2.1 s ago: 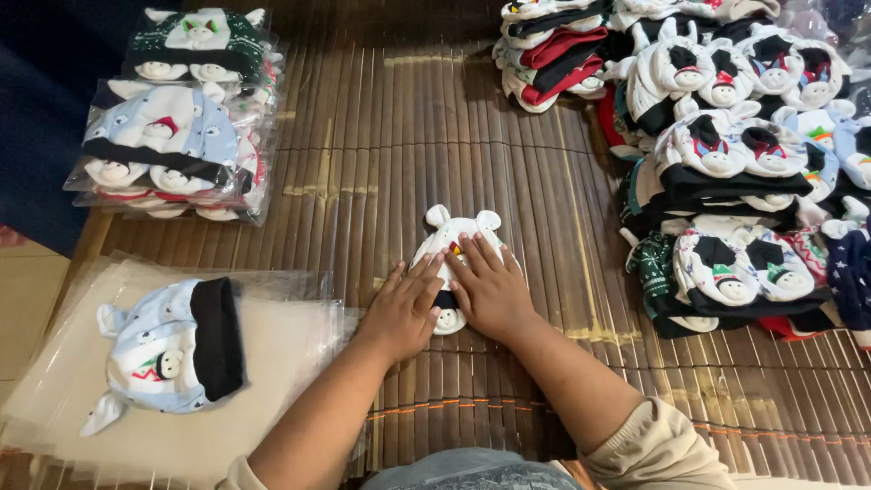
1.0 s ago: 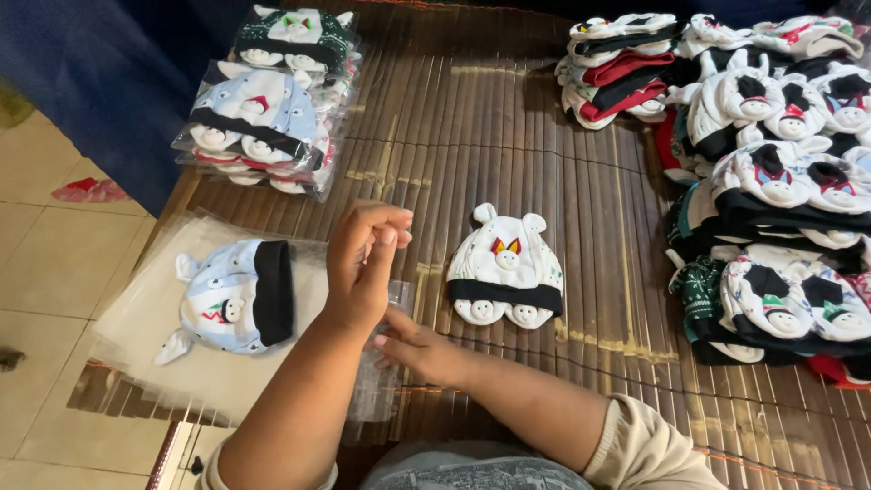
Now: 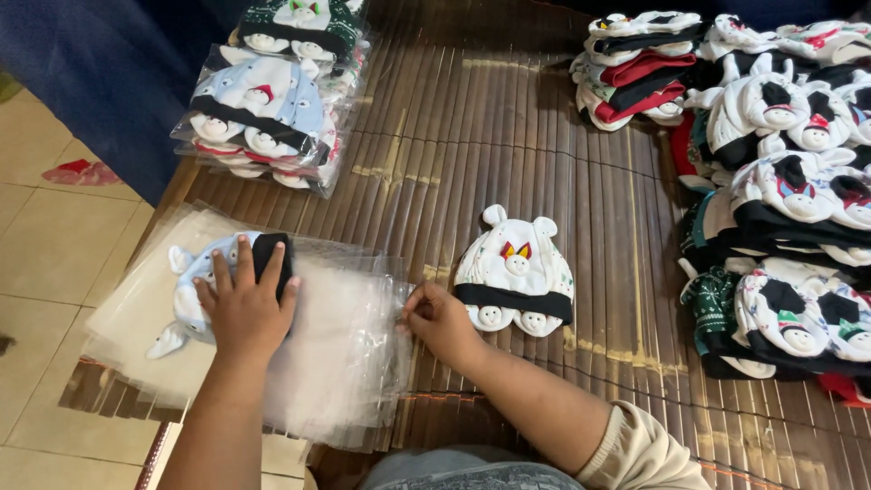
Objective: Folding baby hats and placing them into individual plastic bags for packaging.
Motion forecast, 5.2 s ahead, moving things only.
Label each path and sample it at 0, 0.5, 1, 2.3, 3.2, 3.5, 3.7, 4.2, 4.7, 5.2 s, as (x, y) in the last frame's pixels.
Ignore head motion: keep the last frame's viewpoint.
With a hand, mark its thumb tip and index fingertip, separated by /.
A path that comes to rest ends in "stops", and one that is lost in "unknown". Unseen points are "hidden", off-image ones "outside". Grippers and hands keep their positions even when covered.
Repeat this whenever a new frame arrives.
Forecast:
white baby hat and booties set: (514, 272) (514, 272) (514, 272) (584, 290) (582, 284) (572, 269) stops
clear plastic bag: (333, 320) (406, 304) (406, 317) (416, 251) (416, 251) (416, 251) (416, 251) (416, 251) (423, 266) (442, 254)
left hand: (295, 281)/(281, 247) (284, 289)/(280, 248) (405, 323)/(387, 287) (513, 304)/(532, 285) (557, 322)/(579, 297) (566, 316)/(574, 294) (567, 313)/(571, 291) (569, 317)/(565, 284) (452, 359)/(441, 323) (458, 322)/(456, 311)
right hand: (405, 320)/(406, 311) (494, 294)/(494, 285) (549, 279)/(581, 273) (602, 292)/(634, 269) (611, 298)/(641, 278) (583, 305)/(599, 279) (555, 326)/(594, 284) (573, 312)/(567, 289) (578, 315)/(577, 286) (576, 311)/(577, 285)

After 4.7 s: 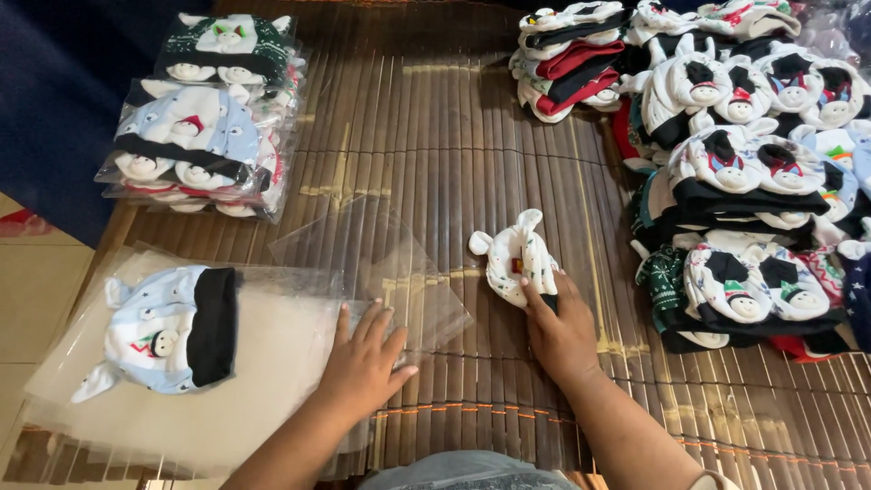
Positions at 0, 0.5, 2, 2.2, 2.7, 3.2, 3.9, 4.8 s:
white baby hat and booties set: (521, 264) (521, 265) (552, 264) (524, 278) (462, 323) (492, 299) (436, 250) (427, 231)
clear plastic bag: (370, 278) (387, 264) (411, 225) (402, 223) (413, 226) (406, 222) (417, 226) (413, 213)
left hand: (414, 366)/(400, 332) (416, 328)/(413, 317) (410, 288)/(412, 280) (407, 280)/(406, 281) (406, 280)/(408, 271) (416, 288)/(425, 270) (425, 290)/(437, 269) (428, 295)/(443, 271)
right hand: (530, 307)/(525, 279) (527, 304)/(522, 278) (565, 296)/(575, 266) (547, 321)/(556, 284) (501, 356)/(495, 321) (514, 327)/(523, 293) (446, 286)/(485, 264) (449, 287)/(463, 277)

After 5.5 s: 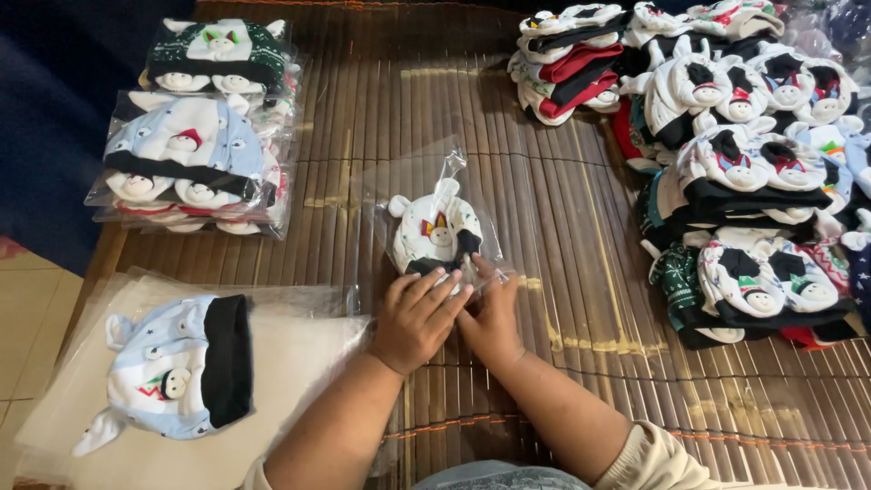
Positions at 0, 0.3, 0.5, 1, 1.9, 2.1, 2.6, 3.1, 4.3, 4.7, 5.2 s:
white baby hat and booties set: (437, 237) (454, 240) (456, 238) (467, 237) (509, 255) (524, 260) (527, 262) (517, 252) (500, 246) stops
clear plastic bag: (429, 222) (443, 224) (445, 223) (458, 222) (510, 246) (523, 252) (524, 254) (515, 244) (499, 242) stops
left hand: (458, 308)/(473, 288) (455, 304)/(473, 278) (457, 305)/(474, 280) (464, 309)/(484, 291) (465, 320)/(497, 296) (480, 331)/(501, 292) (482, 341)/(490, 279) (480, 324)/(497, 287) (478, 331)/(468, 269) (381, 302)/(339, 281) (401, 310)/(372, 276)
right hand: (452, 302)/(473, 258) (457, 309)/(453, 288) (455, 313)/(463, 306) (443, 287)/(428, 253) (487, 321)/(503, 276) (501, 324)/(517, 280) (498, 327)/(507, 286) (495, 312)/(505, 269) (529, 368)/(512, 344) (565, 306)/(555, 300) (581, 286)/(569, 272)

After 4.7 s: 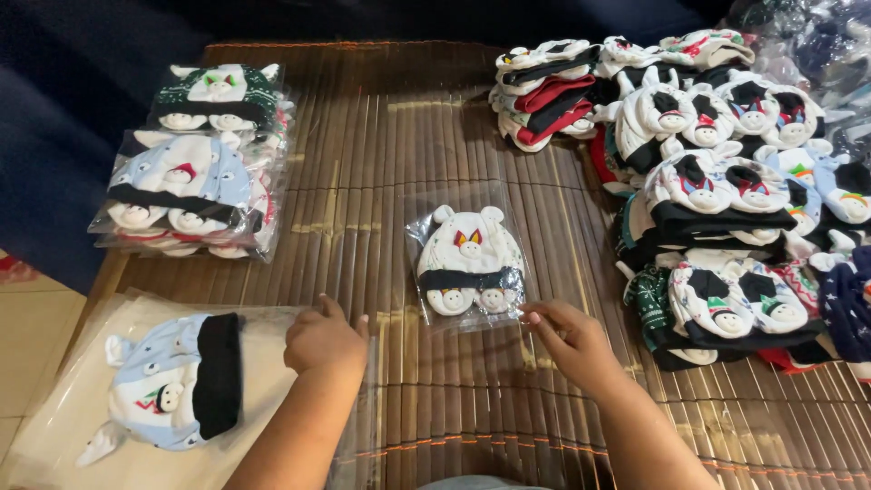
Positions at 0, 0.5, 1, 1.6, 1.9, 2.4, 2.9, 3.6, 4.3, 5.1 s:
white baby hat and booties set: (470, 260) (470, 260) (469, 258) (476, 247) (484, 242) (487, 212) (476, 262) (479, 274) (479, 270) (471, 276)
clear plastic bag: (465, 255) (465, 255) (466, 251) (473, 250) (484, 243) (490, 214) (479, 282) (480, 288) stops
left hand: (361, 319)/(321, 299) (374, 325)/(348, 293) (450, 318)/(436, 263) (445, 276)/(435, 247) (440, 229)/(441, 212) (437, 190)/(450, 182) (436, 353)/(441, 311) (482, 356)/(500, 304) (506, 344)/(522, 308) (497, 353)/(519, 321)
right hand: (529, 319)/(520, 313) (546, 300)/(536, 286) (513, 314)/(510, 261) (509, 279)/(518, 258) (537, 247)/(533, 223) (553, 208)/(550, 190) (555, 364)/(529, 308) (489, 402)/(498, 409) (461, 356)/(463, 315) (436, 327)/(445, 283)

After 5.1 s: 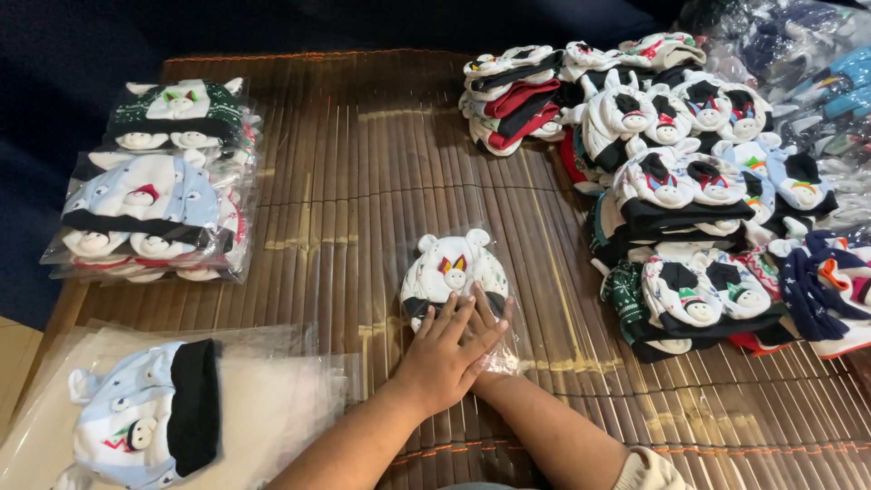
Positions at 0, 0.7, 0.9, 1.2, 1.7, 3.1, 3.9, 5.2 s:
clear plastic bag: (459, 299) (465, 313) (464, 313) (462, 311) (461, 307) (456, 304) (455, 317) (460, 314)
left hand: (484, 359)/(503, 325) (429, 281)/(408, 255) (434, 289)/(408, 256) (435, 296)/(405, 256) (436, 300)/(407, 255) (450, 331)/(445, 278) (465, 321)/(438, 256) (418, 313)/(400, 295)
right hand: (422, 336)/(428, 291) (445, 340)/(440, 313) (450, 340)/(441, 312) (453, 342)/(440, 308) (447, 355)/(454, 314) (517, 314)/(524, 312) (452, 305)/(454, 251) (513, 309)/(522, 298)

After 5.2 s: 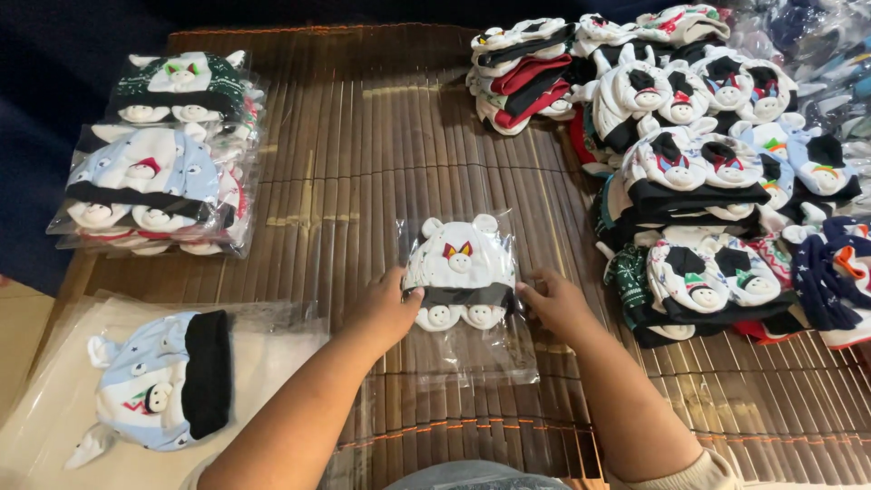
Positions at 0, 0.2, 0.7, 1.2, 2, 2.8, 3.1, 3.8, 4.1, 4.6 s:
clear plastic bag: (464, 295) (464, 295) (463, 297) (467, 300) (465, 294) (463, 283) (469, 265) (460, 258) (461, 256) (465, 274)
left hand: (422, 293)/(404, 275) (411, 311)/(397, 302) (405, 321)/(397, 305) (409, 329)/(402, 326) (402, 317)/(403, 315) (399, 310)/(404, 308) (401, 300)/(402, 297) (405, 311)/(401, 309) (408, 301)/(402, 302) (402, 314)/(401, 318)
right hand: (518, 291)/(528, 281) (524, 310)/(526, 307) (529, 318)/(529, 314) (532, 327)/(531, 323) (538, 315)/(538, 312) (540, 309)/(541, 307) (548, 296)/(550, 295) (527, 313)/(527, 302) (527, 294)/(529, 294) (530, 320)/(537, 316)

